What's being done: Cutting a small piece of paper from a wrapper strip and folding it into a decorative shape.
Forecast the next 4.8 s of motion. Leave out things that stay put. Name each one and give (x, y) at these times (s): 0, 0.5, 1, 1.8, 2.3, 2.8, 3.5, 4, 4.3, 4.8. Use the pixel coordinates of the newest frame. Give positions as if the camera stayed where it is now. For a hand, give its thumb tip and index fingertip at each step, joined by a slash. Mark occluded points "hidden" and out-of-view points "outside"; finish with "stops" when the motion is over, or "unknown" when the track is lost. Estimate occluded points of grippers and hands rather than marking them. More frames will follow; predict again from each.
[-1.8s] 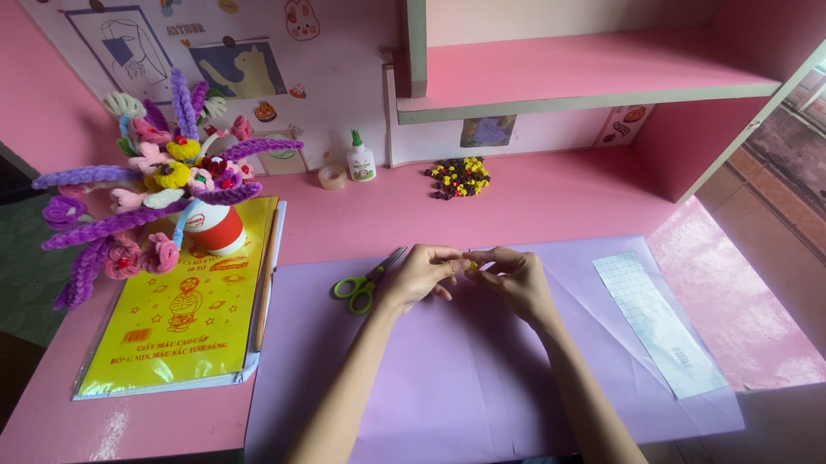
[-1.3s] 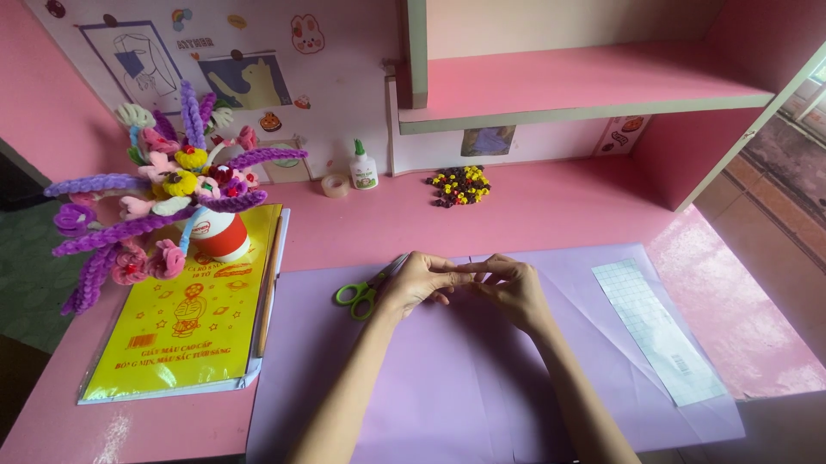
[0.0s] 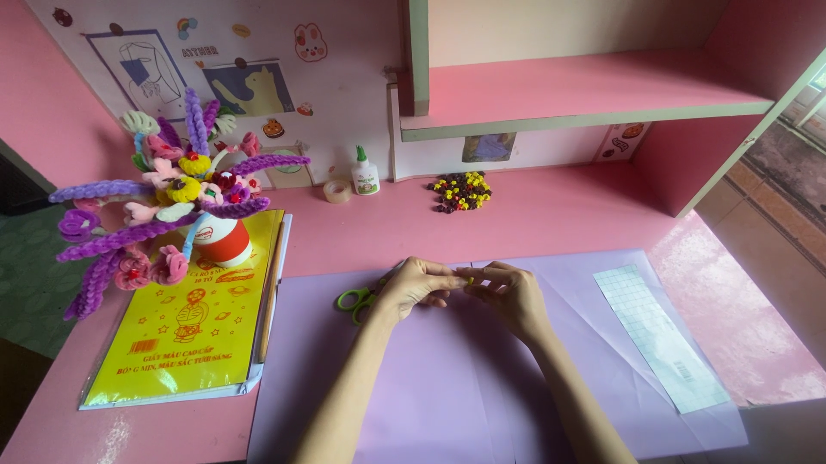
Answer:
small yellow paper piece: (470, 280) (469, 280) (481, 267) (481, 275) (483, 264) stops
left hand: (463, 281)/(461, 276) (467, 281)/(463, 278) (475, 265)/(476, 263) stops
right hand: (469, 291)/(462, 276) (468, 290)/(466, 274) (471, 276)/(481, 262) (467, 280)/(476, 270) (478, 271)/(483, 262) (478, 270)/(480, 258) (480, 270)/(481, 262) (480, 269)/(478, 258) (478, 271)/(477, 260) (485, 265)/(482, 260)

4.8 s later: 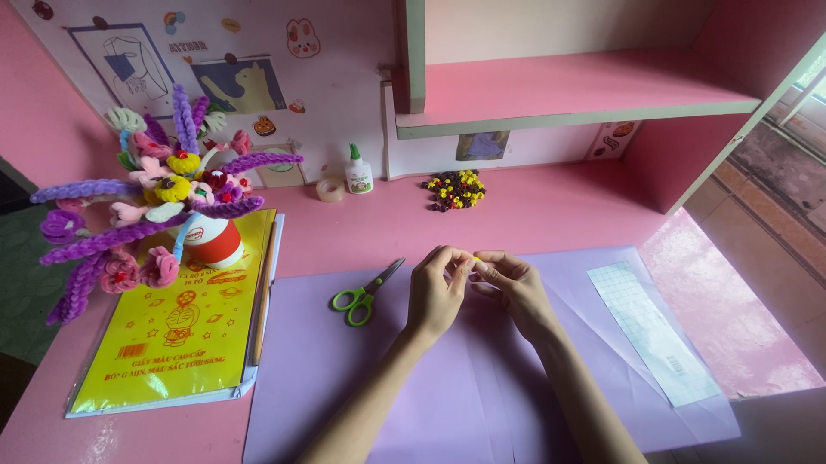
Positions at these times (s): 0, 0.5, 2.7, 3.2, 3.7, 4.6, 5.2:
small yellow paper piece: (476, 260) (476, 264) (473, 262) (477, 264) (463, 281) (467, 270) (468, 274)
right hand: (478, 262)/(475, 258) (477, 264)/(473, 257) (479, 268)/(473, 258) (483, 269)/(478, 256) (467, 286)/(463, 287) (468, 273)/(463, 271) (468, 276)/(462, 276)

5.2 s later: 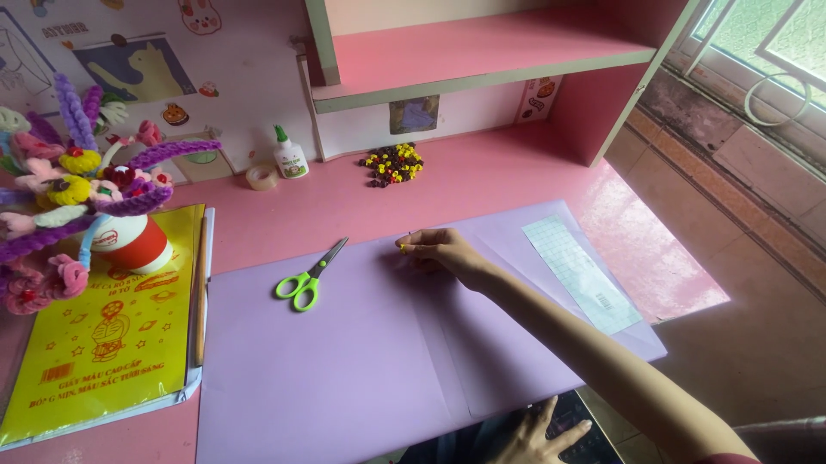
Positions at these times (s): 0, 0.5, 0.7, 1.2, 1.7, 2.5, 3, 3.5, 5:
small yellow paper piece: (404, 246) (406, 247) (405, 248) (413, 236) (420, 237) stops
left hand: (568, 448)/(585, 426) outside/(595, 457) outside/(595, 456) outside/(592, 462) outside outside outside outside outside
right hand: (404, 248)/(399, 249) (404, 248)/(404, 252) (404, 249)/(403, 252) (413, 237)/(412, 236) (422, 240)/(418, 237) stops

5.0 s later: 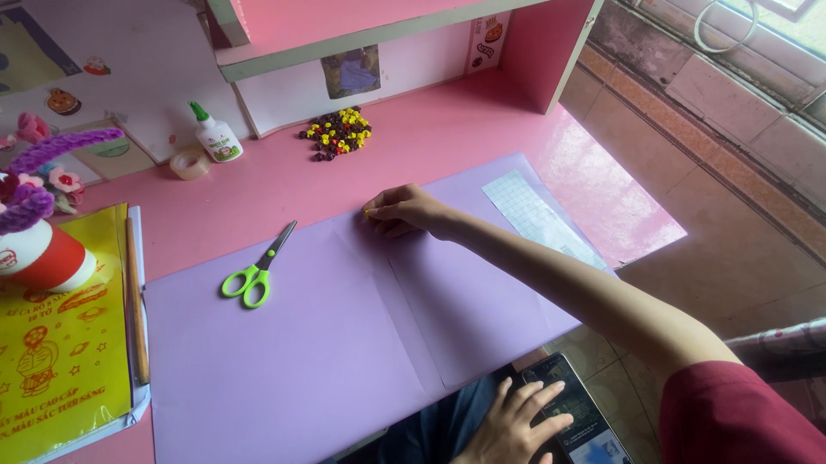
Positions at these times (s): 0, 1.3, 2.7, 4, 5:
green-handled scissors: (259, 267) (259, 267) (259, 267) (260, 269) (325, 183)
white grid-backed wrapper strip: (539, 223) (539, 223) (539, 223) (539, 223) (444, 179)
left hand: (550, 453)/(568, 418) (349, 206)/(351, 206) (397, 236)/(394, 251) (243, 274)/(233, 282) (345, 207)/(343, 221)
right hand: (369, 214)/(368, 216) (355, 206)/(358, 205) (364, 229)/(358, 223) (510, 214)/(530, 161) (441, 159)/(440, 154)

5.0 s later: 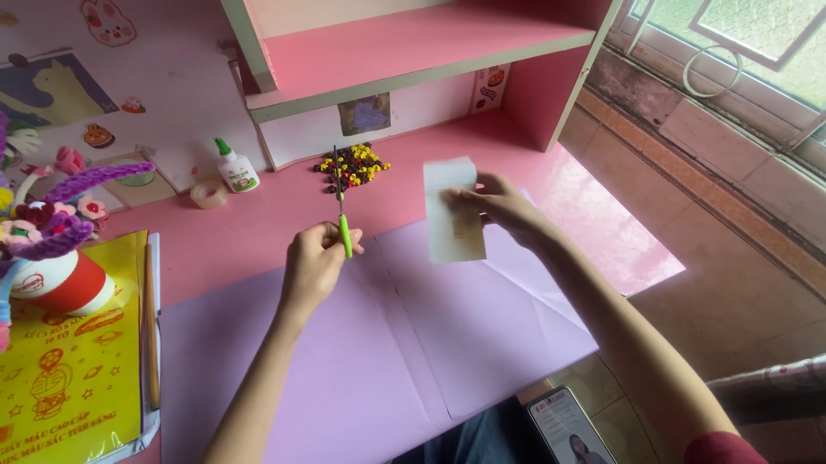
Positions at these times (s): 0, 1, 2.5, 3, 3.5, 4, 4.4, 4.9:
green-handled scissors: (342, 211) (349, 228) (377, 242) (377, 240) (365, 246) (344, 260) (372, 262) (372, 258)
white grid-backed wrapper strip: (453, 210) (368, 224) (391, 182) (391, 181) (392, 182) (394, 196) (382, 201) (382, 209)
left hand: (361, 234)/(358, 247) (363, 244)/(358, 253) (382, 259)/(386, 276) (387, 257)/(386, 274) (369, 268)/(368, 282) (348, 286)/(327, 289) (375, 291)/(376, 305) (379, 284)/(378, 299)
right hand: (450, 191)/(449, 187) (372, 251)/(375, 241) (393, 188)/(393, 189) (390, 188)/(390, 188) (392, 187)/(393, 191) (391, 214)/(395, 205) (378, 206)/(379, 212) (372, 208)/(375, 215)

